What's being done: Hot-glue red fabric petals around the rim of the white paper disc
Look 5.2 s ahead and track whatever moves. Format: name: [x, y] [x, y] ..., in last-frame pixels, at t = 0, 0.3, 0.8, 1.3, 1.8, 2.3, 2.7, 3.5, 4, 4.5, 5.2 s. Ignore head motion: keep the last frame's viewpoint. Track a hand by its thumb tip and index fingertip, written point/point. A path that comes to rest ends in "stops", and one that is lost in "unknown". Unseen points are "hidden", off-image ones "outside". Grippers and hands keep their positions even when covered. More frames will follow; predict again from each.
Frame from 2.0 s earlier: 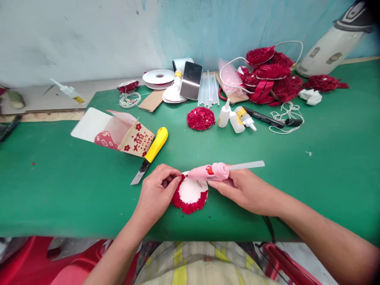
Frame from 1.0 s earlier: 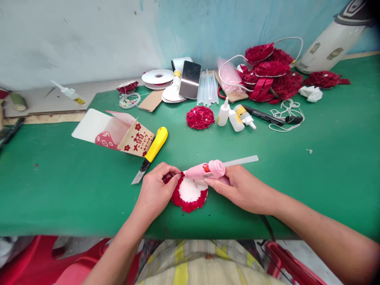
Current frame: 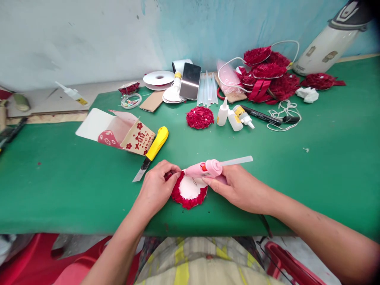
pink hot glue gun: [205, 169] [206, 169] [205, 168] [211, 167] [206, 172] [204, 179] [203, 190] [205, 189] [201, 197] [200, 203] [202, 197]
right hand: [206, 179]/[213, 191] [207, 179]/[214, 191] [205, 178]/[203, 184] [211, 178]/[210, 187] [207, 183]/[219, 195] [207, 189]/[211, 195] [209, 196]/[211, 199] [210, 197]/[212, 203] [210, 198]/[205, 202] [214, 199]/[204, 200] [216, 197]/[210, 205]

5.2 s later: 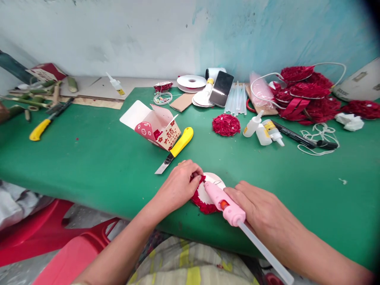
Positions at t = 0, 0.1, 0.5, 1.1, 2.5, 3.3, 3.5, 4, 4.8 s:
pink hot glue gun: [224, 203] [226, 204] [225, 203] [225, 204] [221, 206] [224, 202] [225, 202] [231, 198] [228, 197]

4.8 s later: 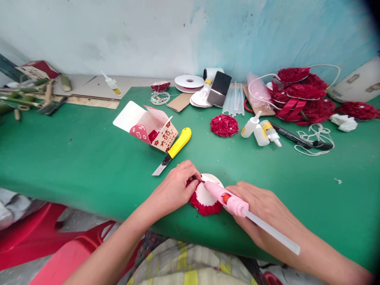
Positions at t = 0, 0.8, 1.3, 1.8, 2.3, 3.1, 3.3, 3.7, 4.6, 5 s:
pink hot glue gun: [227, 199] [225, 194] [223, 196] [230, 185] [230, 182] [231, 178] [231, 178] [231, 179] [231, 183] [230, 183]
right hand: [236, 209]/[234, 214] [231, 203]/[227, 207] [233, 206]/[228, 209] [230, 195]/[224, 198] [229, 191]/[224, 193] [230, 189]/[238, 203] [230, 189]/[240, 204] [230, 189]/[243, 202] [230, 192]/[229, 201] [229, 192]/[222, 194]

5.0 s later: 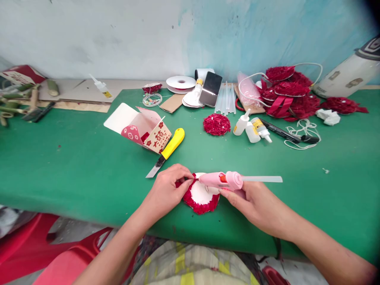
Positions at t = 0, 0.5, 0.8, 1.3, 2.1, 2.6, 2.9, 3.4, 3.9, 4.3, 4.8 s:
right hand: [222, 189]/[215, 192] [222, 190]/[230, 204] [226, 187]/[230, 199] [220, 182]/[222, 192] [221, 186]/[226, 198] [222, 188]/[217, 192] [225, 188]/[227, 198] [223, 190]/[222, 197] stops

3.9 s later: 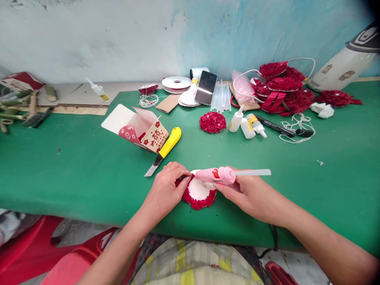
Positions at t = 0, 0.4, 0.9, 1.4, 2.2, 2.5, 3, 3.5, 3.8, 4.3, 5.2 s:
pink hot glue gun: [216, 176] [216, 175] [217, 176] [216, 176] [216, 177] [216, 176] [220, 174] [219, 171] [218, 172] [215, 168] [225, 158]
left hand: [190, 176]/[193, 178] [189, 176]/[194, 177] [188, 177]/[195, 177] [189, 177]/[195, 177] [188, 175]/[192, 172] [190, 175]/[194, 174] [190, 177]/[194, 177] [188, 178]/[193, 177] [189, 177]/[194, 177] [189, 177]/[194, 176] [191, 176]/[190, 170]
right hand: [218, 185]/[217, 192] [217, 185]/[215, 193] [218, 185]/[218, 193] [218, 185]/[219, 194] [217, 185]/[223, 198] [218, 185]/[225, 195] [220, 183]/[220, 191] [220, 180]/[217, 188] [218, 180]/[210, 183] [217, 179]/[214, 185] [223, 164]/[228, 174]

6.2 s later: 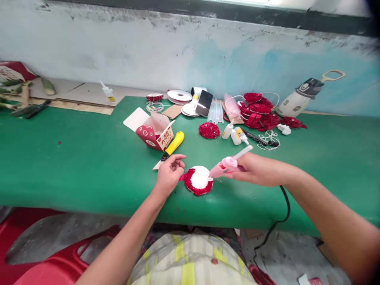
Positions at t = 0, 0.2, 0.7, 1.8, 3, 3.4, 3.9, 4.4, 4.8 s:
pink hot glue gun: [230, 157] [235, 155] [233, 149] [230, 149] [236, 144] stops
red fabric petal: [182, 178] [182, 178] [182, 178] [205, 127] [210, 140] [203, 133] [202, 132] [200, 132] [205, 137]
left hand: [183, 168]/[187, 159] [179, 168]/[185, 158] [177, 170]/[180, 165] [208, 128]/[203, 131] [206, 132]/[206, 127] [204, 131]/[203, 132] [201, 130]/[199, 129] [199, 131]/[200, 130] [202, 137]/[208, 137]

